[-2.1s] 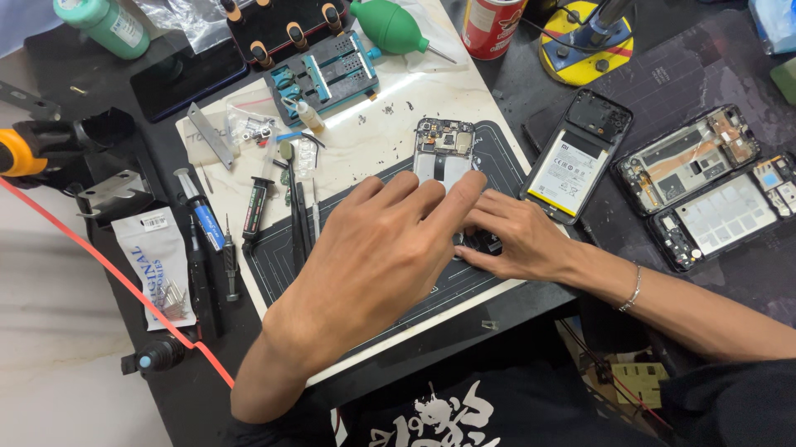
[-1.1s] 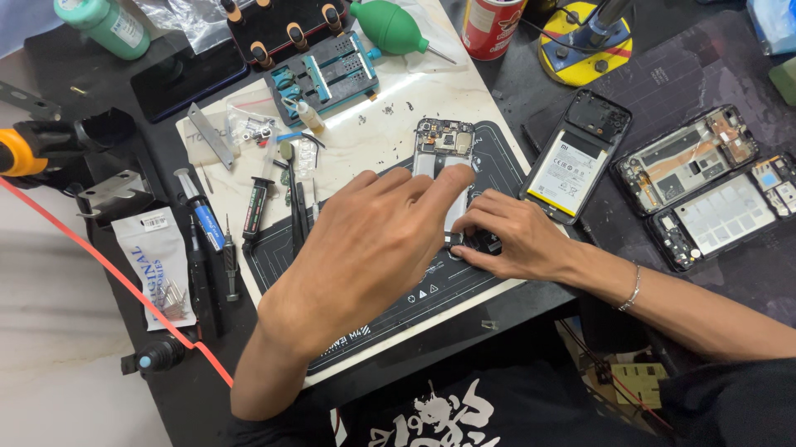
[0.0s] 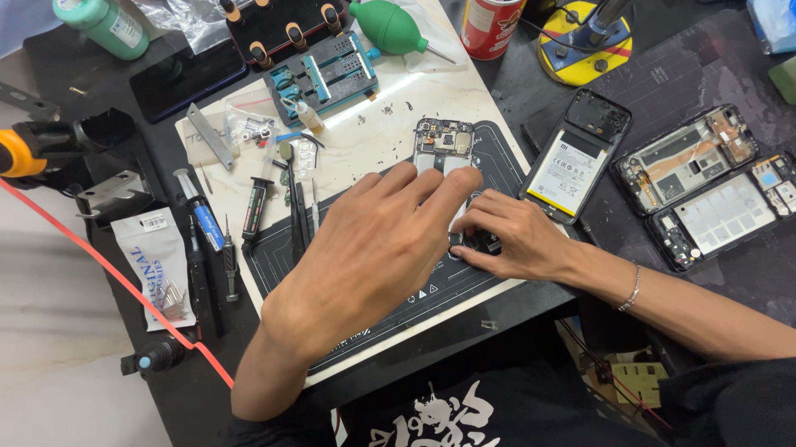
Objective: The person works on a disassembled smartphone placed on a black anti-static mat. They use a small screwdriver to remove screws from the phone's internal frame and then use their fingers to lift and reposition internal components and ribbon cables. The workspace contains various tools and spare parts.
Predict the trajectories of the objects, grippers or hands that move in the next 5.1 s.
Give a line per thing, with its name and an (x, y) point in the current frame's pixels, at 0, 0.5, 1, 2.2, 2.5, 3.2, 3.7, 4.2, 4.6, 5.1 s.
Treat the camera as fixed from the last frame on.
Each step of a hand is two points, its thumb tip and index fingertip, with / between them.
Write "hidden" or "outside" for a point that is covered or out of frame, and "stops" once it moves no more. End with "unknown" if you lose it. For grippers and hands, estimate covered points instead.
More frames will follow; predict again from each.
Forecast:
left hand: (436, 230)/(461, 180) (454, 224)/(468, 173) (445, 224)/(452, 180) (441, 231)/(458, 184) (444, 230)/(455, 189) (442, 224)/(449, 191) (443, 234)/(465, 180) (443, 238)/(471, 182) (445, 222)/(450, 180) (436, 233)/(463, 183)

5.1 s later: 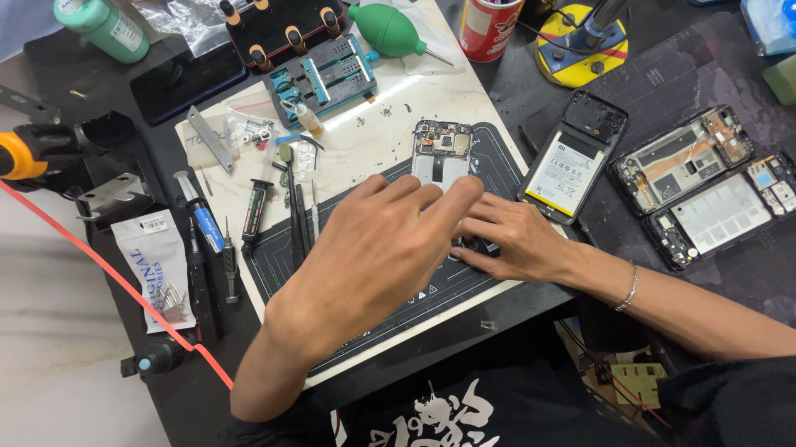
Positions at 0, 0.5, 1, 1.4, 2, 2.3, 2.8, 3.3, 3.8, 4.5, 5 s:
left hand: (434, 232)/(461, 182) (440, 246)/(474, 183) (439, 223)/(463, 176) (434, 229)/(470, 176) (431, 223)/(459, 179) (431, 224)/(450, 180) (431, 219)/(449, 176) (442, 232)/(457, 180) (448, 230)/(455, 178) (450, 238)/(466, 182) (438, 232)/(457, 179)

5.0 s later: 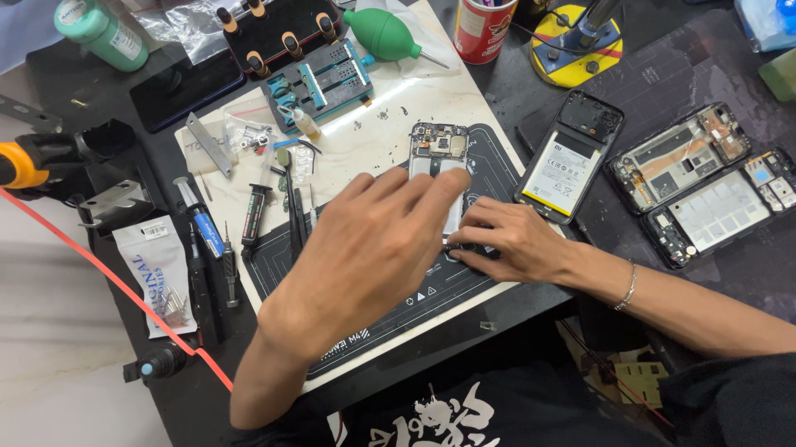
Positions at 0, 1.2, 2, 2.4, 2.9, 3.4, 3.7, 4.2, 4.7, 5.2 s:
opened smartphone chassis with circuit board and ribbon cable: (438, 165) (438, 195) (439, 193) (436, 188) (435, 188) stops
left hand: (434, 231)/(452, 178) (397, 196)/(411, 164) (402, 193)/(411, 163) (399, 183)/(407, 163) (390, 184)/(396, 164) (388, 187)/(398, 162) (391, 187)/(398, 162) (393, 188)/(404, 157) (389, 190)/(398, 162) (387, 189)/(393, 169)
right hand: (459, 259)/(455, 244) (461, 263)/(463, 241) (488, 267)/(483, 260) (481, 267)/(478, 249) (457, 308)/(455, 289) (462, 277)/(429, 259) (451, 267)/(442, 255) (452, 269)/(445, 254) (466, 309)/(463, 295) (481, 316)/(470, 308)

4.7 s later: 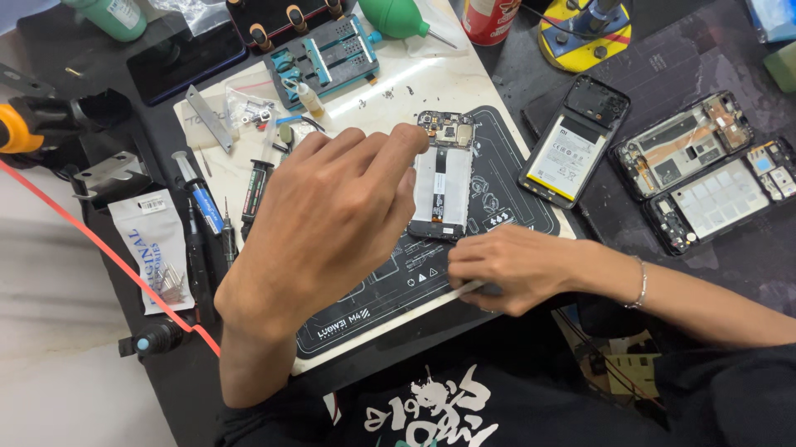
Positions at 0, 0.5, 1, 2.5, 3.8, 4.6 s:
opened smartphone chassis with circuit board and ribbon cable: (442, 176) (442, 176) (442, 176) (451, 196) (450, 202) (448, 203)
left hand: (399, 175)/(409, 146) (397, 174)/(403, 153) (400, 174)/(409, 152) (396, 170)/(399, 150) (368, 112)/(355, 115) (365, 113)/(352, 117)
right hand: (471, 299)/(468, 285) (486, 307)/(475, 298) (496, 294)/(494, 286) (473, 266)/(468, 244) (466, 179)/(467, 140) (467, 174)/(469, 136)

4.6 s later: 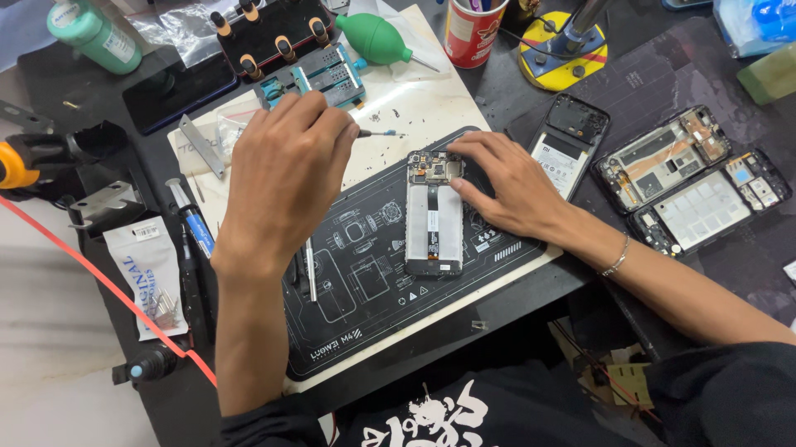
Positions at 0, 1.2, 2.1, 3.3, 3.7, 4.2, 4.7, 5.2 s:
opened smartphone chassis with circuit board and ribbon cable: (434, 214) (433, 216) (438, 214) (439, 211) (438, 211) (438, 210) (432, 202) (429, 189)
small screwdriver with blue tip: (372, 133) (391, 124) (397, 167) (403, 172) (409, 173) (392, 167) (385, 165) (385, 164)
left hand: (353, 130)/(341, 135) (374, 123)/(362, 124) (372, 158)/(361, 160) (383, 163)/(369, 168) (390, 172)/(378, 168) (371, 164)/(357, 162) (364, 161)/(350, 159) (364, 160)/(349, 159)
right hand: (455, 186)/(455, 150) (445, 154)/(439, 115) (454, 182)/(447, 167) (450, 188)/(452, 178) (450, 189)/(452, 180) (457, 195)/(455, 146) (448, 178)/(451, 142) (443, 166)/(447, 128)

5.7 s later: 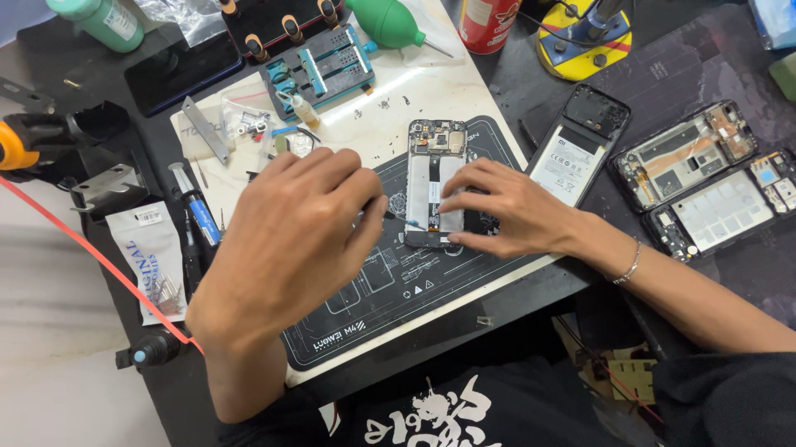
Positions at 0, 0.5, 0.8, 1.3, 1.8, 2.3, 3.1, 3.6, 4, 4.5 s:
small screwdriver with blue tip: (396, 217) (391, 222) (386, 227) (390, 226) hidden hidden (437, 215) hidden hidden hidden
left hand: (380, 203)/(365, 200) (375, 207)/(358, 206) (367, 209)/(351, 209) (369, 204)/(353, 208) (406, 206)/(387, 198) (402, 213)/(391, 209) (413, 231)/(427, 171) (406, 235)/(426, 174) (390, 232)/(419, 164) (407, 241)/(422, 163)
right hand: (455, 242)/(446, 213) (455, 250)/(454, 232) (453, 255)/(441, 234) (457, 254)/(437, 240) stops

